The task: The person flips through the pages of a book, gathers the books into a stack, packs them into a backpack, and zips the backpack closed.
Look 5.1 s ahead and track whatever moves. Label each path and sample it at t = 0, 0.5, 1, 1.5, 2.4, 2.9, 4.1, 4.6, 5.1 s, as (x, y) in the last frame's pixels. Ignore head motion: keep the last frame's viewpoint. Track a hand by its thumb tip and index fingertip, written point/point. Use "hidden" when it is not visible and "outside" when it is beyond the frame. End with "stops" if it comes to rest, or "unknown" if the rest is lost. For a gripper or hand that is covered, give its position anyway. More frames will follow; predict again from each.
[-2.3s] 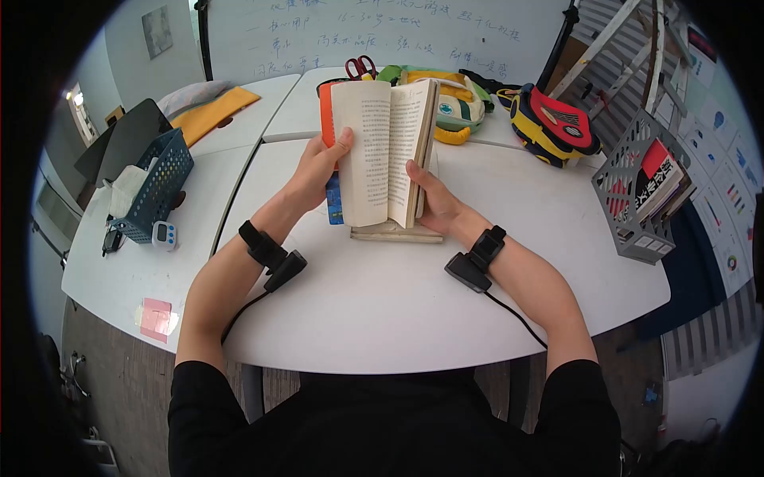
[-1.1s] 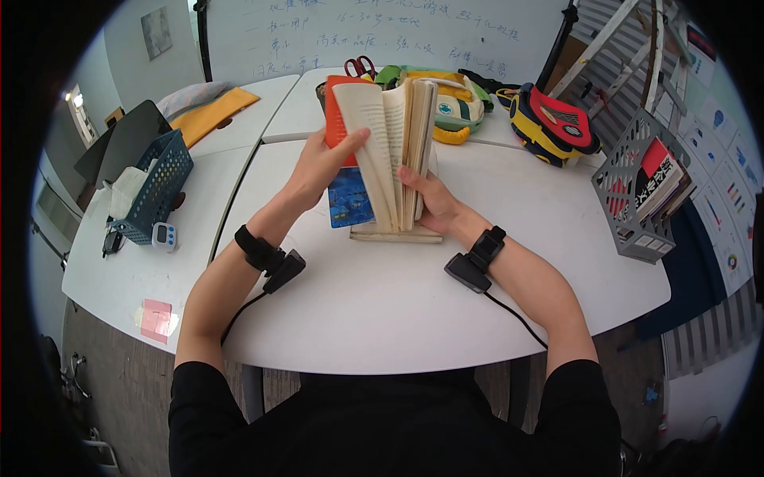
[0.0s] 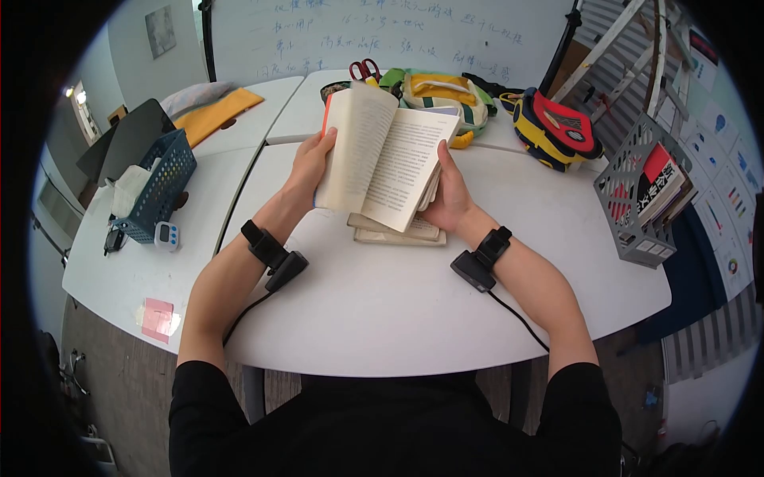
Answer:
paperback with orange and blue cover: (382, 157) (364, 143) (376, 154) (347, 130) (320, 115) (333, 120) (397, 150) stops
lavender spiral notebook: (438, 161) (440, 158) (408, 172) (402, 165) (412, 180) (412, 180) (410, 225) stops
left hand: (334, 129)/(345, 133) (307, 121)/(321, 122) (365, 139)/(369, 135) (336, 110)/(339, 110) (288, 98)/(295, 108) (304, 101)/(311, 111) (376, 141)/(383, 131) (370, 142)/(380, 140) (367, 143)/(379, 142)
right hand: (445, 139)/(401, 148) (438, 145)/(399, 149) (394, 167)/(388, 158) (414, 161)/(405, 157) (434, 173)/(447, 148) (440, 174)/(450, 141) (405, 169)/(387, 157) (414, 162)/(387, 156) (421, 160)/(386, 156)

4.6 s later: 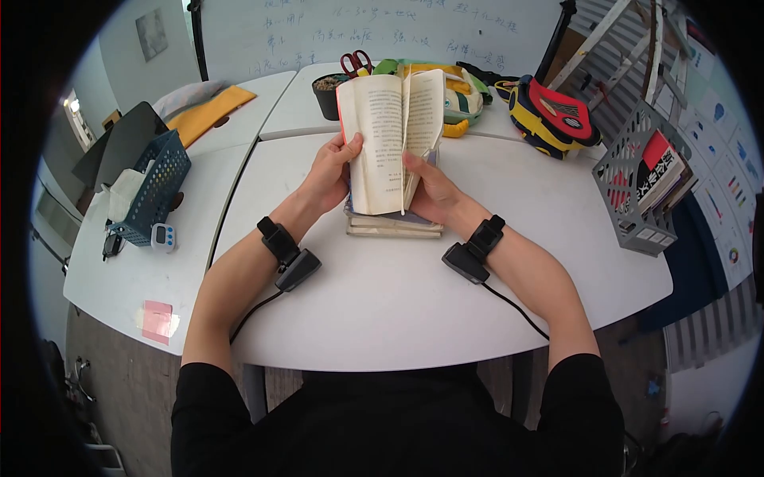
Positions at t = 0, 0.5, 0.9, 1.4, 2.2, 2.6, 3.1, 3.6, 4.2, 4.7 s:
right hand: (405, 152)/(378, 147) (412, 150)/(377, 148) (414, 147)/(377, 148) (438, 132)/(384, 138) (412, 160)/(378, 157) (412, 158)/(377, 156) (414, 156)/(377, 157) (419, 151)/(378, 154) (414, 153)/(377, 157) (410, 156)/(377, 158)

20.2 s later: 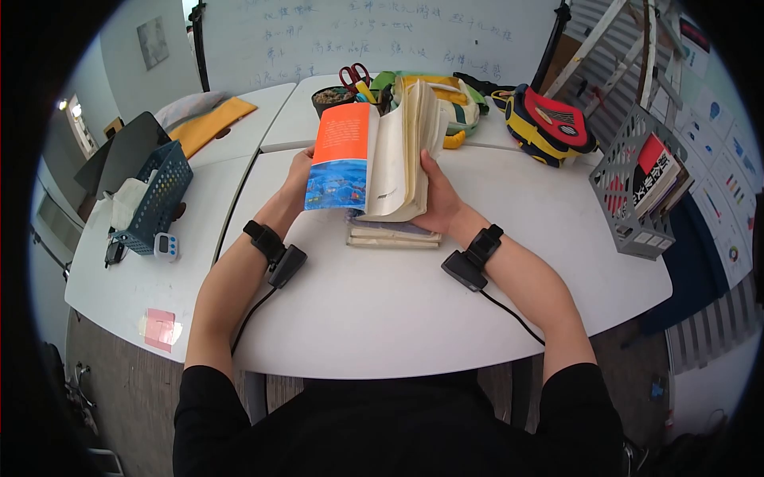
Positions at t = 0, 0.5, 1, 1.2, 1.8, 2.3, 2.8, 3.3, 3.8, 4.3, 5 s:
paperback with orange and blue cover: (376, 154) (376, 153) (383, 152) (396, 154) (373, 153) (383, 154) stops
left hand: (337, 151)/(340, 149) (317, 136)/(322, 139) (332, 118)/(363, 135) (376, 132)/(386, 140) (365, 129)/(367, 125) (346, 131)/(358, 125) (351, 137)/(363, 132) stops

